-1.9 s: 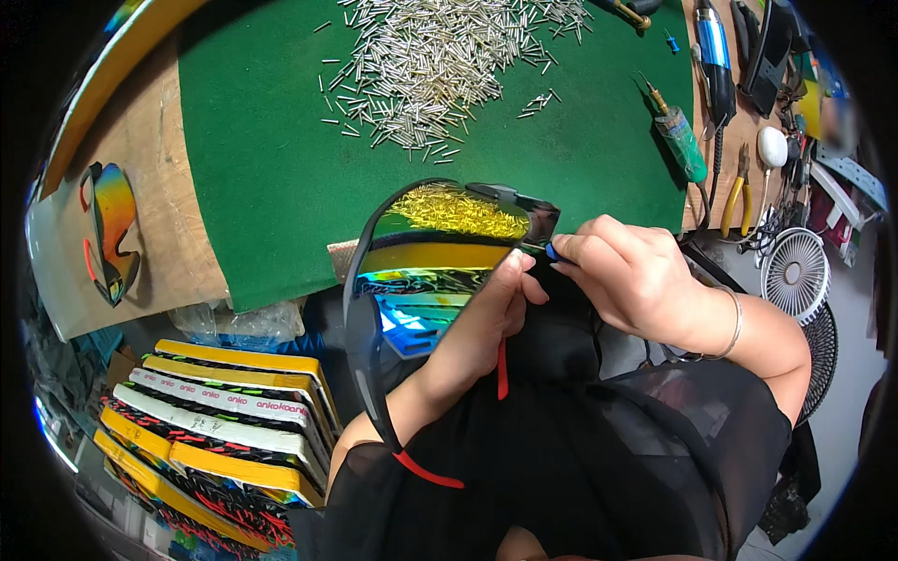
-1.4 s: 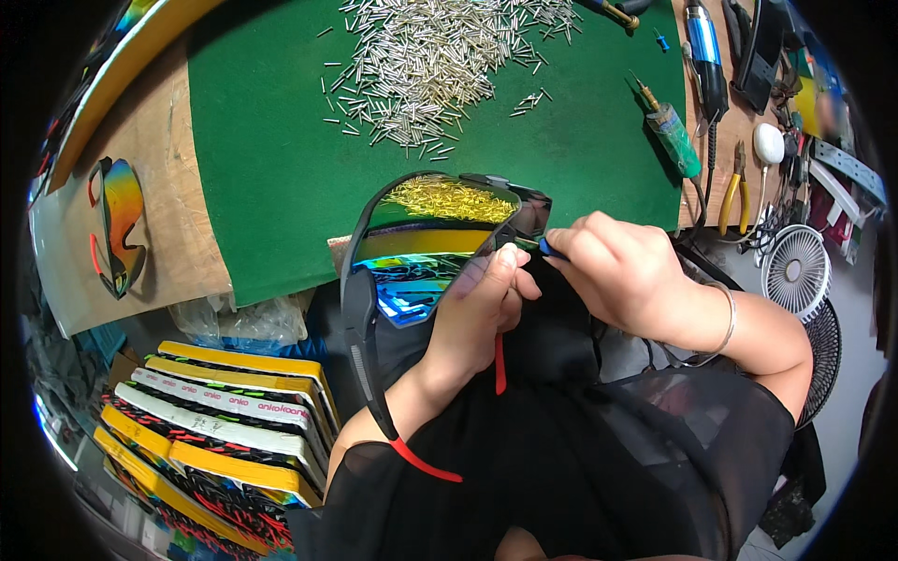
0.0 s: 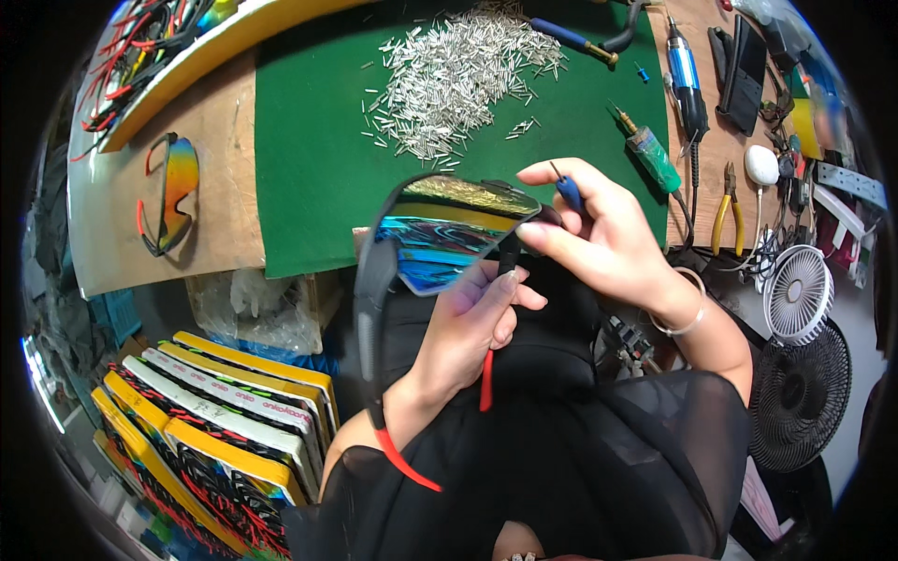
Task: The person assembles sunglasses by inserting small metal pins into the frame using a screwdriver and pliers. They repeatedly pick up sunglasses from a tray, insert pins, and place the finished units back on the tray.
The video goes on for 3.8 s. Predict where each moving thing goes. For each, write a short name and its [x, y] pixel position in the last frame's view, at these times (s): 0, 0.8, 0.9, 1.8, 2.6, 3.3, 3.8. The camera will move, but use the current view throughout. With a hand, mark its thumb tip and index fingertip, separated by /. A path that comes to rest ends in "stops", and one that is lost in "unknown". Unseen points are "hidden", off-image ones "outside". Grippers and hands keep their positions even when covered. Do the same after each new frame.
black sunglasses with red tips and mirrored lens: [449, 231] [445, 236] [419, 241] [218, 195] [199, 162] stops
black sunglasses with red tips and mirrored lens: [174, 192] [174, 192] [174, 192] [174, 192] [211, 240] [473, 234] [450, 203]
small blue-handled screwdriver: [570, 192] [512, 247] [539, 246] [592, 171] [592, 181] [570, 277] [551, 341]
left hand: [509, 268]/[519, 276] [446, 214]/[437, 172] [419, 212]/[429, 191] [231, 189]/[236, 164] [243, 270]/[221, 252] [448, 259]/[419, 197] [506, 259]/[532, 274]
right hand: [526, 231]/[531, 185] [495, 266]/[517, 279] [515, 269]/[514, 267] [553, 183]/[551, 169] [569, 190]/[556, 188] [604, 339]/[607, 322] [543, 314]/[526, 304]

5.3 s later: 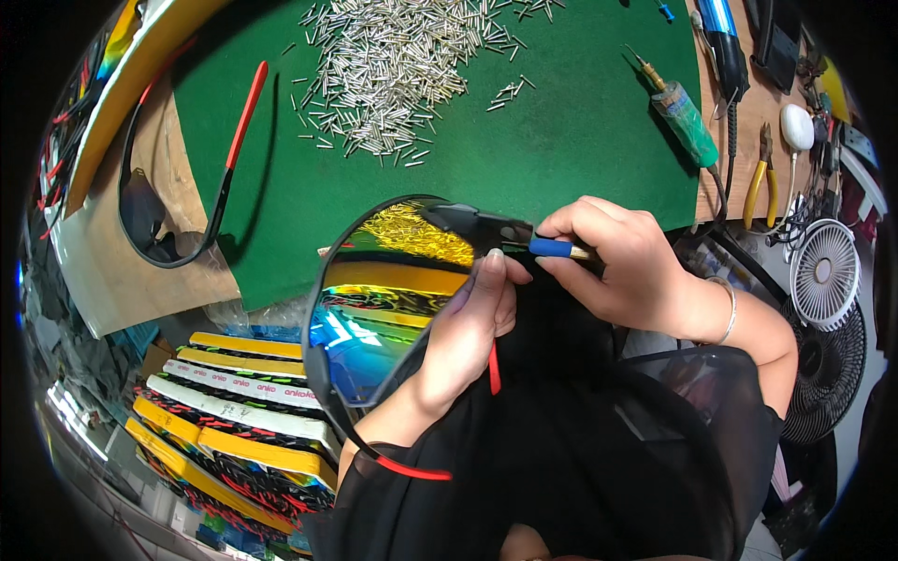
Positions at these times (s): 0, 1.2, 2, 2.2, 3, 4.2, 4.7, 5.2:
black sunglasses with red tips and mirrored lens: [144, 217] [144, 217] [144, 217] [144, 217] [144, 217] [137, 244] hidden hidden
black sunglasses with red tips and mirrored lens: [400, 288] [434, 311] [437, 189] [440, 236] [440, 323] [114, 246] hidden hidden
small blue-handled screwdriver: [556, 248] [543, 250] [655, 197] [579, 211] [521, 309] [585, 181] [557, 204] [569, 212]
left hand: [491, 250]/[521, 277] [490, 252]/[510, 289] [498, 264]/[525, 277] [510, 279]/[535, 290] [418, 265]/[427, 214] [143, 199]/[143, 207] unknown
right hand: [555, 260]/[555, 238] [555, 274]/[545, 253] [603, 244]/[605, 185] [517, 249]/[518, 215] [496, 343]/[526, 343] [557, 184]/[557, 173] [549, 197]/[541, 192] [552, 208]/[547, 195]

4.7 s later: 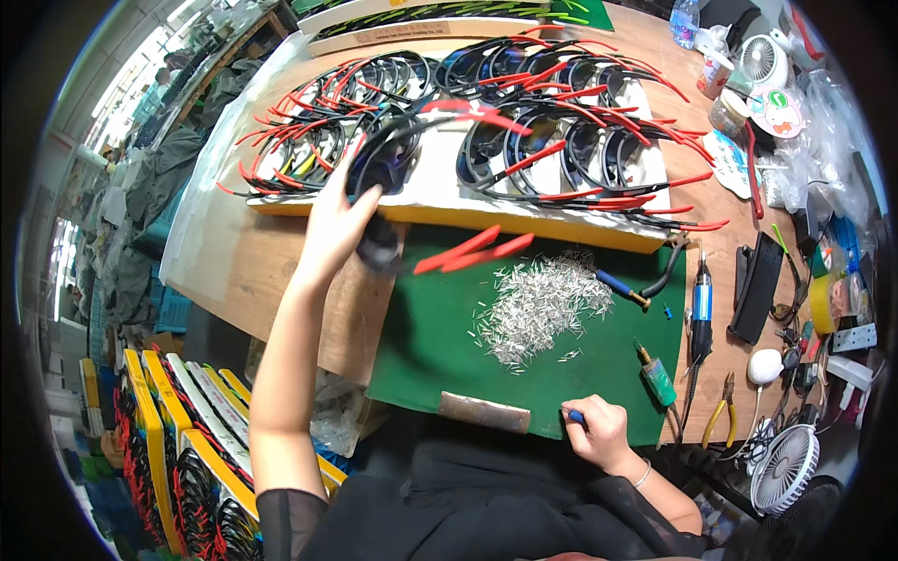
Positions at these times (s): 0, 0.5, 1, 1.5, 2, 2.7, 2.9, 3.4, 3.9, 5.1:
black sunglasses with red tips and mirrored lens: [379, 196] [447, 145] [435, 148] stops
black sunglasses with red tips and mirrored lens: [379, 168] [454, 133] [448, 140] stops
black sunglasses with red tips and mirrored lens: hidden hidden hidden [419, 75] [346, 42] [333, 290] [324, 295] [322, 298] [322, 298] [282, 271]
black sunglasses with red tips and mirrored lens: hidden hidden hidden [417, 83] [348, 53] [337, 303] [329, 308] [316, 301] stops
small blue-handled screwdriver: [575, 417] [580, 422] [580, 415] [582, 427] [580, 420] [588, 240] [575, 246] [591, 225] [700, 211] [570, 415]
yellow-sided white tray of sunglasses: [449, 151] [449, 151] [449, 151] [449, 151] [449, 151] [452, 122] [447, 120] [448, 127] [525, 119] [386, 211]
left hand: [374, 191]/[358, 153] [434, 141]/[421, 111] [449, 149]/[426, 116] [429, 106]/[416, 97] [337, 64]/[331, 63] [320, 331]/[314, 311] [320, 322]/[300, 291] [385, 188]/[399, 200] [541, 184]/[537, 189] [270, 304]/[266, 295]
right hand: [572, 412]/[569, 407] [572, 419]/[571, 410] [572, 413]/[572, 404] [573, 421]/[572, 413] [570, 416]/[571, 407] [603, 245]/[605, 238] [592, 236]/[596, 220] [608, 218]/[609, 214] [704, 212]/[707, 204] [565, 416]/[563, 409]

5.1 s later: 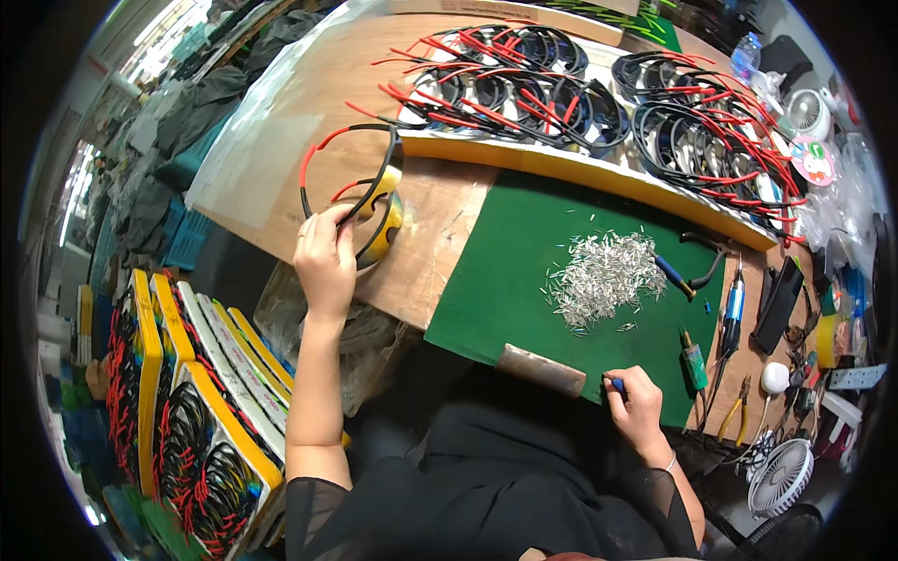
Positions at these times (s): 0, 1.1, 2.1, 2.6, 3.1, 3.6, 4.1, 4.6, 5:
black sunglasses with red tips and mirrored lens: [373, 189] [605, 403] [561, 436] [552, 429] [557, 433] [551, 438] [555, 441] [615, 392] [614, 411]
small blue-handled screwdriver: [617, 384] hidden [632, 375] [613, 402] [608, 401] [603, 401] [616, 398] [652, 373] [645, 343]
left hand: [348, 223]/[347, 212] [619, 374]/[622, 362] [588, 412]/[589, 415] [579, 401]/[581, 417] [583, 391]/[585, 422] [583, 402]/[589, 422] [584, 401]/[588, 422] [598, 438]/[588, 385] [585, 475]/[593, 384]
right hand: [611, 385]/[612, 377] [605, 515]/[598, 487] [630, 380]/[627, 366] [610, 404]/[600, 391] [616, 402]/[606, 396] [620, 414]/[622, 404] [615, 403]/[618, 399] [628, 380]/[642, 368] [650, 360]/[661, 350]

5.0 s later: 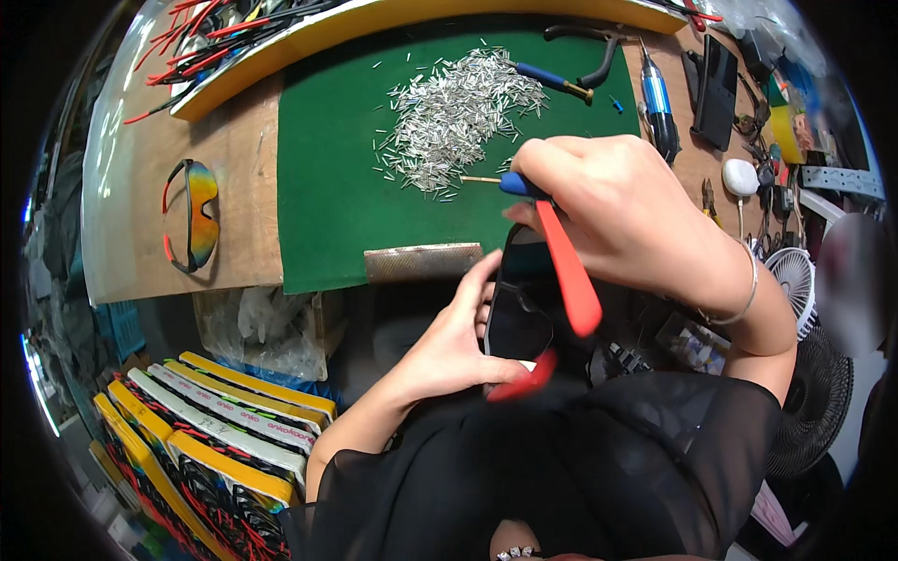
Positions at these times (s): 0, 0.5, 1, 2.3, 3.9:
black sunglasses with red tips and mirrored lens: [522, 297] [487, 307] [420, 227] [428, 262] [454, 264]
small blue-handled screwdriver: [522, 185] [461, 280] [572, 227] [531, 266] [540, 265]
left hand: [531, 378]/[499, 254] [488, 283]/[508, 286] [493, 277]/[510, 292] [493, 274]/[512, 298] [495, 270]/[510, 295]
right hand: [544, 207]/[553, 189] [503, 263]/[511, 251] [581, 248]/[565, 215] [533, 277]/[539, 266] [529, 268]/[555, 265]

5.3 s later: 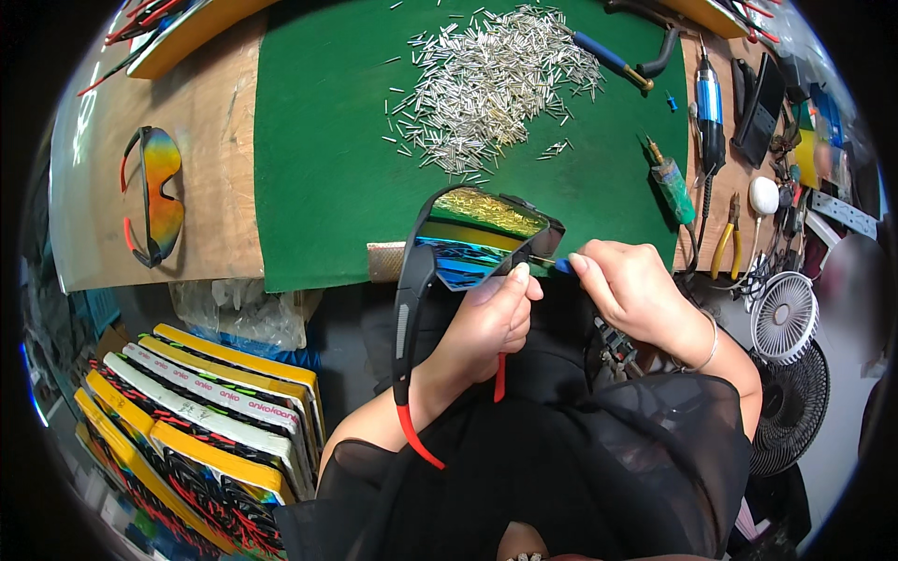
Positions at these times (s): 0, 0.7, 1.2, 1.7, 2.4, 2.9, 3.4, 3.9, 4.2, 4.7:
black sunglasses with red tips and mirrored lens: [477, 236] [487, 235] [495, 235] [496, 235] [498, 235] [506, 236] [485, 234] [480, 219] [462, 205] [476, 244]
small blue-handled screwdriver: [565, 265] [576, 270] [572, 267] [577, 269] [575, 269] [578, 271] [574, 269] [583, 271] [622, 161] [596, 142]
right hand: [566, 282]/[588, 263] [572, 285]/[588, 260] [571, 283]/[588, 259] [575, 283]/[588, 261] [575, 282]/[590, 263] [573, 280]/[592, 264] [571, 286]/[591, 266] [586, 281]/[600, 257] [619, 181]/[624, 159] [569, 272]/[576, 249]

